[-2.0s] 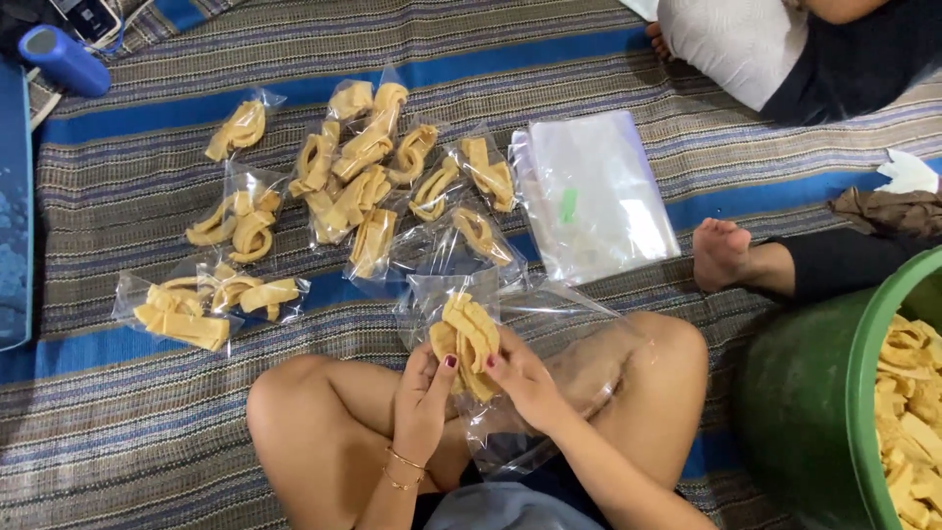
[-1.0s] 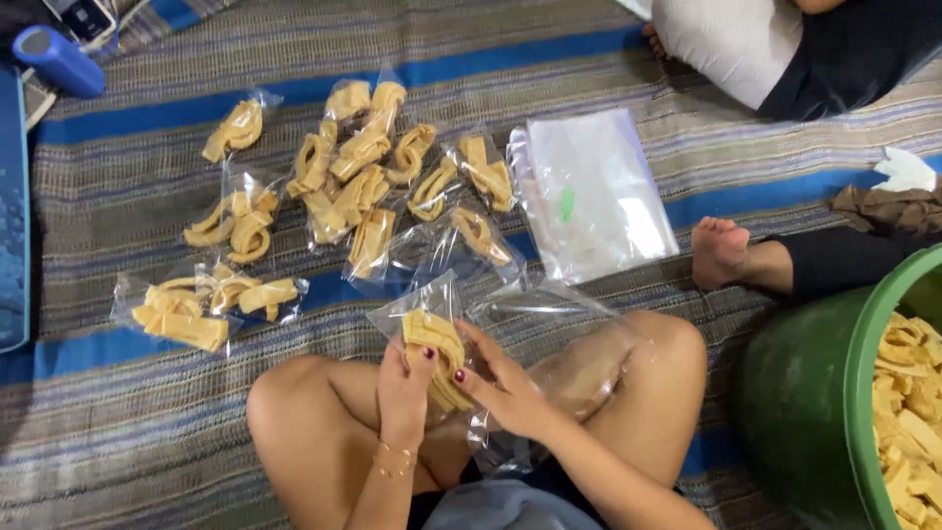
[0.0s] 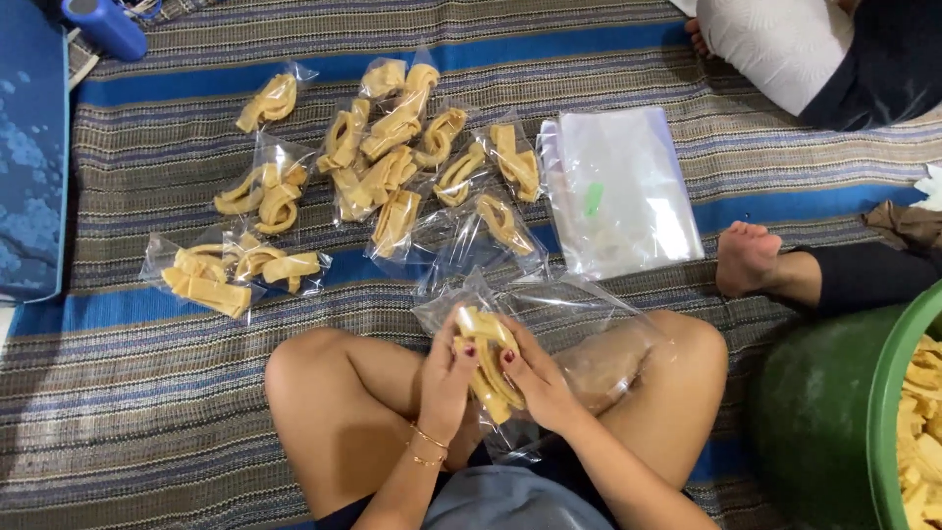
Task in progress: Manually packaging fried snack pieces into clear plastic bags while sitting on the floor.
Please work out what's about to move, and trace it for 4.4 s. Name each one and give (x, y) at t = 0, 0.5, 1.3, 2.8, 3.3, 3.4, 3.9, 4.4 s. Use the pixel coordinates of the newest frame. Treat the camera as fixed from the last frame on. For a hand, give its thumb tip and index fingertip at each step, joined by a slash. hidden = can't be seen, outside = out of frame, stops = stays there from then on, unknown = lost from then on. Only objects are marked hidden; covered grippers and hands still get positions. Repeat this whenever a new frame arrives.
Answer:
small clear packet of fried snack strips: (489, 361) (516, 361) (715, 245) (598, 399) (501, 328) (481, 322) (474, 251) (486, 226)
large clear plastic bag: (542, 321) (542, 321) (520, 311) (505, 306) (503, 312) (507, 313) (521, 296) (514, 298)
left hand: (474, 346)/(458, 310) (504, 351)/(497, 310) (541, 422)/(545, 385) (505, 362)/(521, 333) (516, 377)/(540, 338) (521, 379)/(547, 341) (539, 389)/(571, 361) (443, 310)/(407, 292)
right hand: (505, 358)/(489, 319) (520, 378)/(520, 315) (731, 246)/(700, 239) (608, 375)/(585, 347) (513, 373)/(509, 336) (498, 356)/(497, 317) (477, 274)/(470, 239) (474, 237)/(508, 218)

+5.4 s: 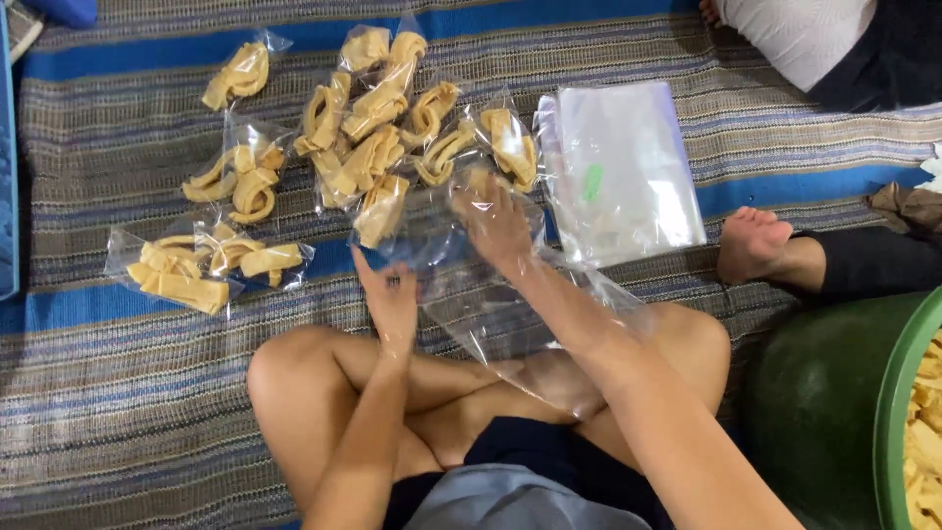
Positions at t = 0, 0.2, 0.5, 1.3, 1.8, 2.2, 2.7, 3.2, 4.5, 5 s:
large clear plastic bag: (515, 291) (512, 292) (504, 287) (506, 272) (505, 283) (500, 276) (500, 271) (499, 280) (487, 298) (487, 298)
left hand: (401, 270)/(349, 251) (408, 257)/(407, 228) (406, 274)/(419, 249) (399, 259)/(391, 228) (402, 255)/(380, 217) (403, 277)/(387, 222) (397, 273)/(395, 229) (393, 273)/(381, 223) (356, 268)/(342, 239) (356, 271)/(340, 237)
right hand: (469, 220)/(458, 191) (465, 217)/(466, 197) (471, 204)/(462, 171) (468, 237)/(468, 215) (459, 230)/(450, 212) (477, 233)/(459, 220) (477, 232)/(464, 216) (503, 277)/(487, 255) (564, 207)/(560, 187) (560, 220)/(557, 198)

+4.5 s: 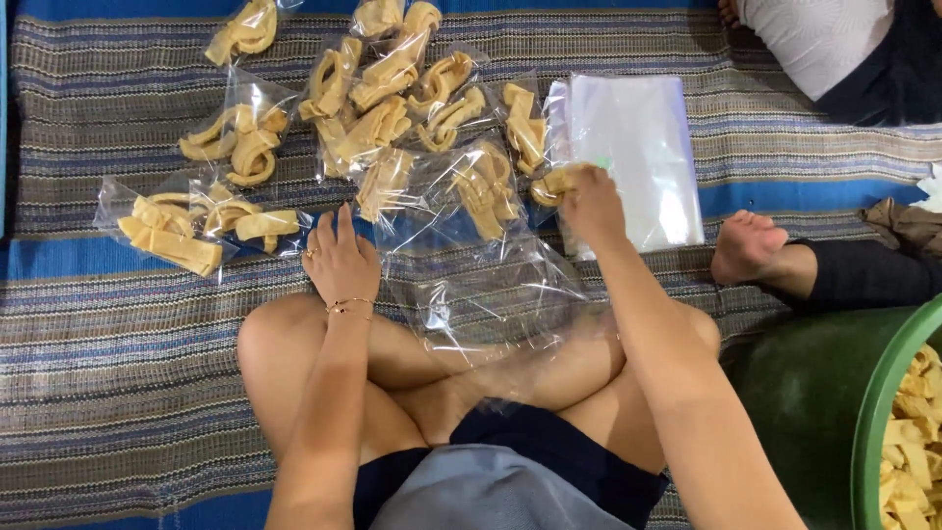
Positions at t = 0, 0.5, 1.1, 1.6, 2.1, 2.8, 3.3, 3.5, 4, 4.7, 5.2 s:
small clear packet of fried snack strips: (562, 183) (568, 184) (574, 180) (537, 216) (519, 232) (516, 251) (510, 265) (509, 262) (473, 246) (490, 234) (510, 233)
left hand: (355, 240)/(343, 209) (355, 243)/(341, 208) (393, 227)/(378, 194) (541, 248)/(508, 205) (522, 268)/(494, 247) (525, 282)/(517, 289) (522, 292)/(502, 293) (519, 290)/(497, 287) (503, 274)/(459, 243) (488, 269)/(475, 247) (521, 294)/(498, 278)
right hand: (568, 196)/(566, 175) (563, 209)/(562, 186) (604, 166)/(603, 164) (571, 199)/(570, 191) (533, 221)/(523, 203) (514, 231)/(510, 208) (505, 237)/(499, 212) (507, 234)/(504, 214) (519, 234)/(495, 210) (496, 243)/(481, 221) (525, 225)/(509, 198)

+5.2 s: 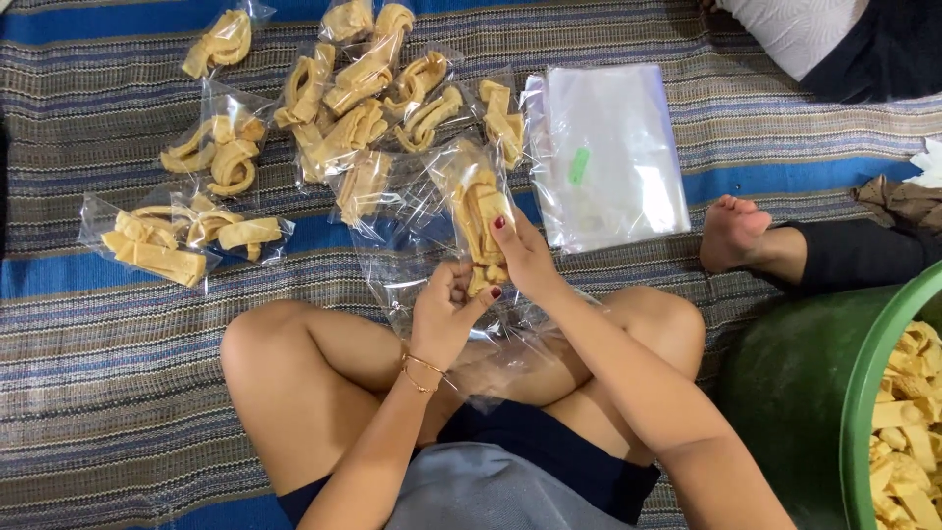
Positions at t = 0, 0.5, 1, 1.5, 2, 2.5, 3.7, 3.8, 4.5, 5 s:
large clear plastic bag: (468, 280) (468, 280) (468, 280) (469, 279) (461, 284) (465, 283) (454, 273) (453, 268) (463, 268) (476, 264)
small clear packet of fried snack strips: (483, 228) (480, 228) (523, 194) (618, 160) (639, 160) (633, 176) (585, 323) (565, 379) (445, 313) (436, 218)
left hand: (496, 289)/(474, 274) (488, 295)/(474, 269) (474, 319)/(467, 283) (497, 384)/(472, 353) (473, 350)/(472, 352) (496, 392)/(491, 365) (441, 341)/(468, 306) (448, 337)/(476, 304) (471, 376)/(507, 325) (489, 375)/(523, 323)
right hand: (495, 220)/(480, 193) (492, 221)/(476, 201) (536, 187)/(521, 208) (640, 154)/(621, 143) (691, 151)/(622, 151) (666, 172)/(617, 177) (631, 322)/(589, 296) (601, 360)/(537, 311) (465, 332)/(468, 298) (451, 239)/(433, 199)

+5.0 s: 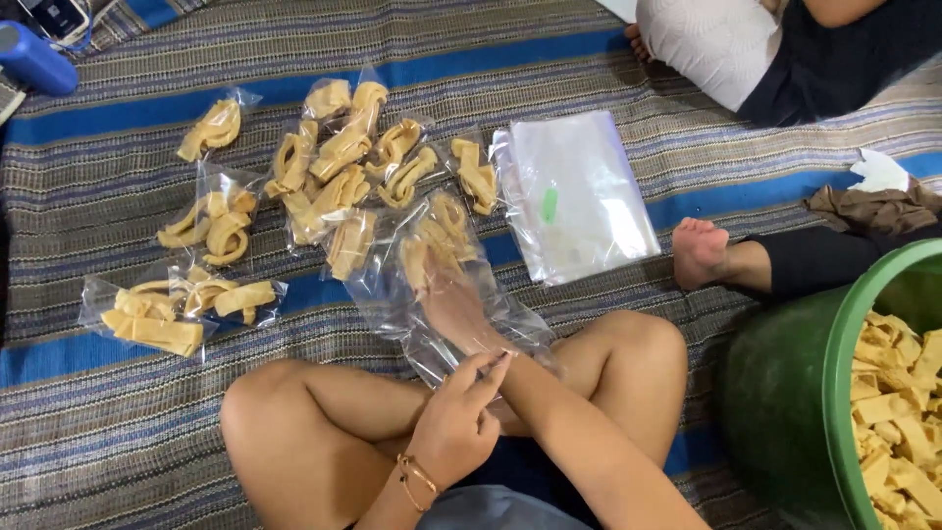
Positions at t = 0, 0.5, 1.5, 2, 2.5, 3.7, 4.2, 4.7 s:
small clear packet of fried snack strips: (437, 240) (437, 240) (431, 255) (413, 239) (419, 237) hidden hidden hidden
large clear plastic bag: (458, 302) (461, 305) (484, 335) (476, 333) (478, 332) (481, 329) (484, 321) (476, 317)
small clear packet of fried snack strips: (419, 265) (417, 254) (407, 282) (396, 263) (404, 256) (421, 252) (414, 254) (413, 255)
left hand: (483, 409)/(510, 354) (530, 451)/(553, 435) (377, 301)/(385, 284) (380, 309)/(383, 282) (389, 302)/(390, 285) (395, 306)/(398, 279) (395, 311)/(396, 275) (394, 309)/(402, 279)
right hand: (436, 283)/(415, 248) (414, 273)/(409, 240) (423, 268)/(446, 260) (403, 273)/(422, 258) (411, 269)/(387, 243) (422, 272)/(433, 231) (435, 254)/(435, 224) (421, 227)/(429, 221)

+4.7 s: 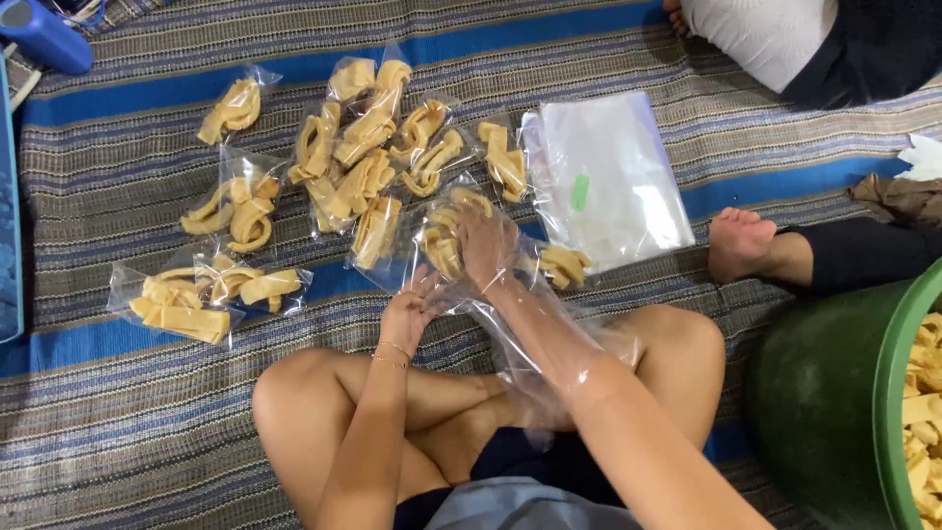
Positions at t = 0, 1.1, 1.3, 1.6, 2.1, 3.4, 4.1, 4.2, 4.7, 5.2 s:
large clear plastic bag: (503, 309) (508, 317) (505, 321) (502, 324) (496, 320) (495, 327) (505, 336) stops
small clear packet of fried snack strips: (561, 265) (561, 265) (561, 265) (561, 265) (561, 265) (551, 264) (584, 224) (577, 223) (509, 259) (494, 262)
left hand: (421, 301)/(428, 270) (412, 294)/(408, 267) (408, 292)/(403, 264) (401, 288)/(393, 270) (399, 283)/(390, 270) (396, 286)/(388, 276) (361, 280)/(333, 277) (375, 280)/(335, 264) (514, 295)/(492, 265) (494, 297)/(483, 276)
right hand: (448, 216)/(457, 211) (439, 266)/(427, 247) (444, 259)/(437, 252) (455, 284)/(445, 270) (516, 356)/(492, 334) (541, 266)/(538, 232) (612, 186)/(606, 199) (610, 189)/(582, 203) (515, 290)/(516, 232) (507, 291)/(496, 258)

